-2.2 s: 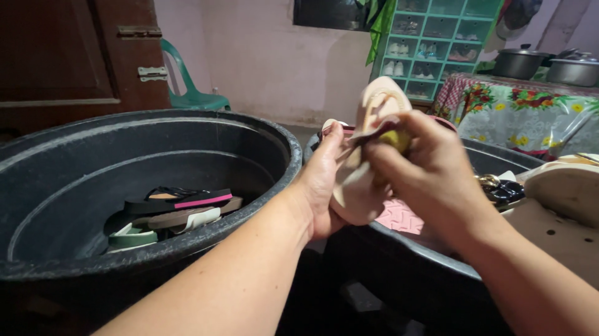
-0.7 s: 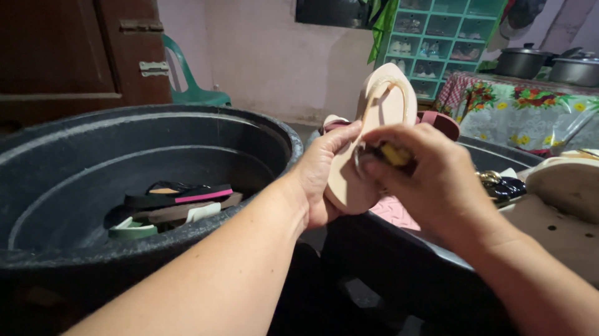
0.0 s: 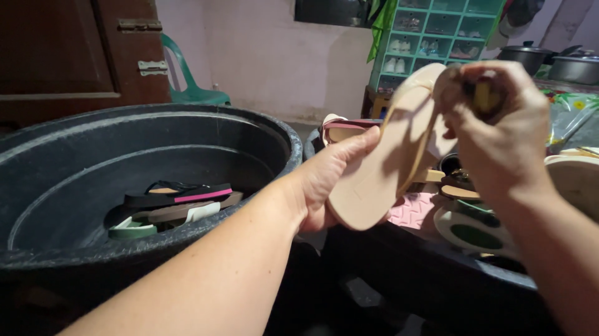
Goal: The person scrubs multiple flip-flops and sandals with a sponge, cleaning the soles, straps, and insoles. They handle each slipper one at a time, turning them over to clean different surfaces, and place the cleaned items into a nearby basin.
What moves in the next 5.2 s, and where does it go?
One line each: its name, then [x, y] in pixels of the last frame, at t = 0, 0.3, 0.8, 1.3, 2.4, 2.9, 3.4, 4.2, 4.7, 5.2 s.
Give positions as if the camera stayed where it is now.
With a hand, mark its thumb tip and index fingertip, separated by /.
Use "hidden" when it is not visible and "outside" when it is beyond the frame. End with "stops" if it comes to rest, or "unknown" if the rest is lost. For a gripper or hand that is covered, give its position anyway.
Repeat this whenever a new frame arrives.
beige flip-flop: [391, 149] [377, 141] [369, 151] [371, 135] [397, 142] [404, 155] [380, 101] [320, 123] stops
yellow and gray scrubbing cloth: [475, 95] [406, 156] [399, 133] [414, 152] [485, 105] [506, 107] [486, 129] [395, 161] [389, 162] [391, 163]
left hand: [374, 127]/[398, 156] [364, 123]/[390, 147] [373, 124]/[393, 143] [354, 114]/[381, 132] [367, 118]/[397, 148] [379, 130]/[402, 163] [372, 147]/[391, 125] [361, 126]/[383, 133] stops
right hand: [441, 93]/[450, 80] [388, 157]/[383, 140] [388, 140]/[375, 125] [396, 163]/[390, 145] [456, 104]/[456, 94] [472, 104]/[473, 93] [471, 130]/[473, 117] [379, 166]/[378, 146] [377, 167]/[371, 145] [379, 169]/[374, 150]

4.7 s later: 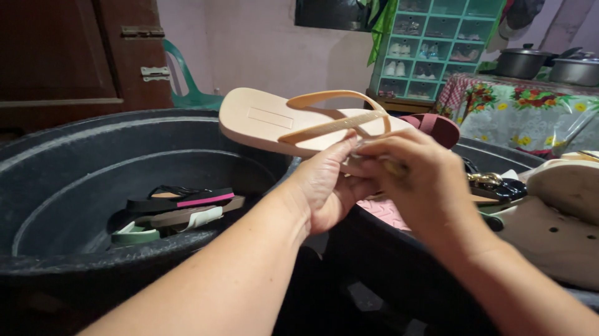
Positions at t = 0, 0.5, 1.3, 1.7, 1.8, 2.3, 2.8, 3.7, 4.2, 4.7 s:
beige flip-flop: [316, 128] [320, 126] [343, 138] [339, 125] [333, 116] [335, 120] [360, 127] [386, 144] [377, 135] [374, 136]
yellow and gray scrubbing cloth: [386, 164] [387, 166] [446, 151] [425, 155] [411, 152] [368, 166] [406, 155] [422, 143] [392, 156] [380, 162]
left hand: [354, 131]/[379, 136] [355, 131]/[378, 137] [362, 143]/[383, 151] [367, 143]/[377, 147] [368, 150]/[380, 144] [336, 120]/[361, 127] [336, 121]/[372, 131] [358, 138]/[384, 150] [343, 128]/[376, 141] [342, 125]/[374, 139]
right hand: [374, 169]/[367, 148] [376, 171]/[370, 152] [429, 149]/[425, 148] [409, 151]/[408, 144] [397, 149]/[393, 144] [348, 179]/[362, 158] [387, 158]/[389, 145] [416, 154]/[424, 137] [406, 158]/[405, 149] [398, 170]/[396, 167]

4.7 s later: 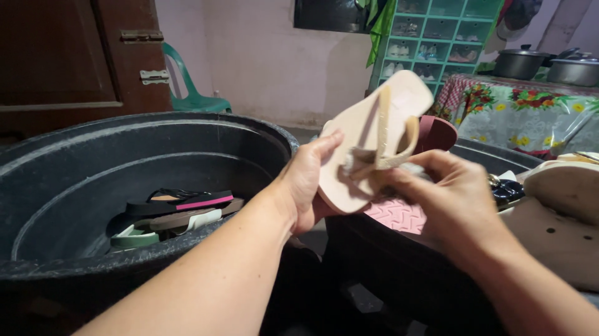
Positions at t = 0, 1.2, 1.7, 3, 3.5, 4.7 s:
beige flip-flop: [373, 140] [376, 155] [394, 168] [388, 117] [323, 123] [345, 138]
yellow and gray scrubbing cloth: [379, 165] [411, 141] [444, 129] [477, 131] [374, 158] [343, 187]
left hand: [341, 129]/[373, 143] [350, 135]/[375, 151] [368, 144]/[393, 158] [319, 120]/[366, 122] [319, 127]/[367, 134] [324, 131]/[372, 146]
right hand: [397, 173]/[395, 171] [403, 167]/[400, 135] [440, 151]/[443, 116] [474, 141]/[466, 142] [368, 178]/[360, 161] [341, 216]/[324, 170]

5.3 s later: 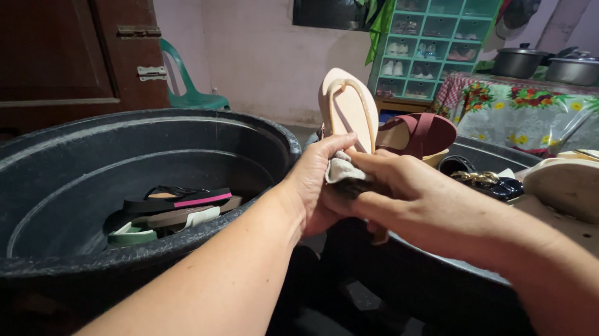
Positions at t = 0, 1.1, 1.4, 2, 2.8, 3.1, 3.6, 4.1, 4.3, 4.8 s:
beige flip-flop: [351, 135] [364, 136] [366, 152] [355, 141] [370, 144] [357, 138] [355, 140] [359, 145] stops
yellow and gray scrubbing cloth: [346, 174] [350, 156] [371, 162] [366, 171] [373, 153] [354, 180] [354, 176] [363, 166] [368, 155] [352, 171]
left hand: [351, 129]/[383, 152] [338, 120]/[384, 147] [340, 121]/[386, 149] [321, 116]/[374, 138] [328, 119]/[382, 141] [313, 110]/[374, 134] [313, 108]/[375, 133] [316, 118]/[371, 139] [321, 114]/[379, 141] [316, 110]/[380, 139]
right hand: [347, 202]/[329, 173] [346, 181]/[349, 139] [366, 171]/[356, 129] [358, 182]/[342, 153] [354, 166]/[349, 130] [338, 199]/[329, 167] [340, 203]/[329, 157] [345, 187]/[341, 148] [350, 176]/[349, 137] [342, 193]/[335, 152]

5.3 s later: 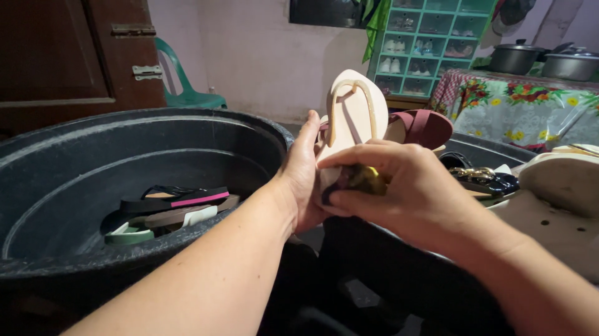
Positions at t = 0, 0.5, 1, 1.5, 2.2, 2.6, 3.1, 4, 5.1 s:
beige flip-flop: [352, 140] [367, 149] [371, 150] [373, 154] [378, 160] [384, 168] [382, 167] [368, 185] [385, 175]
yellow and gray scrubbing cloth: [354, 180] [406, 138] [416, 139] [433, 134] [446, 116] [462, 105] [460, 97] [389, 134] [416, 91]
left hand: [312, 109]/[370, 132] [348, 118]/[388, 155] [347, 122]/[388, 160] [352, 121]/[389, 163] [357, 133]/[387, 171] [366, 138]/[387, 185] [369, 140]/[386, 188] [375, 170]/[376, 191] [379, 157]/[387, 197]
right hand: [348, 203]/[332, 172] [391, 148]/[384, 125] [410, 148]/[405, 124] [417, 143]/[414, 119] [424, 130]/[423, 104] [444, 114]/[447, 89] [438, 109]/[438, 85] [386, 147]/[377, 125] [417, 109]/[414, 89]

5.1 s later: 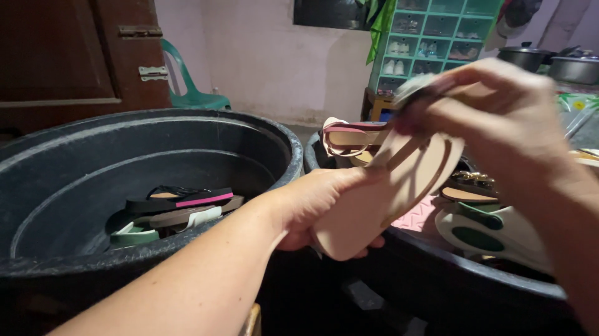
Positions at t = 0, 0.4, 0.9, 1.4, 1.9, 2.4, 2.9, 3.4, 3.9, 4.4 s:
beige flip-flop: [388, 182] [364, 164] [370, 161] [374, 170] [351, 156] [347, 148] [344, 147] [338, 142] [345, 139] [355, 134]
yellow and gray scrubbing cloth: [419, 98] [404, 146] [394, 142] [405, 151] [419, 163] [344, 187] [345, 189] [348, 187] [367, 167] [360, 168]
left hand: [382, 164]/[390, 204] [351, 135]/[384, 174] [347, 127]/[386, 173] [349, 129]/[388, 179] [320, 117]/[367, 156] [306, 118]/[368, 146] [300, 121]/[359, 149] [293, 120]/[356, 143] [329, 124]/[379, 147] [339, 127]/[356, 151]
right hand: [420, 117]/[418, 97] [400, 156]/[391, 137] [404, 146]/[393, 129] [408, 156]/[398, 140] [412, 162]/[414, 153] [338, 195]/[341, 166] [328, 195]/[336, 168] [336, 198]/[343, 170] [357, 170]/[362, 145] [348, 174]/[356, 144]

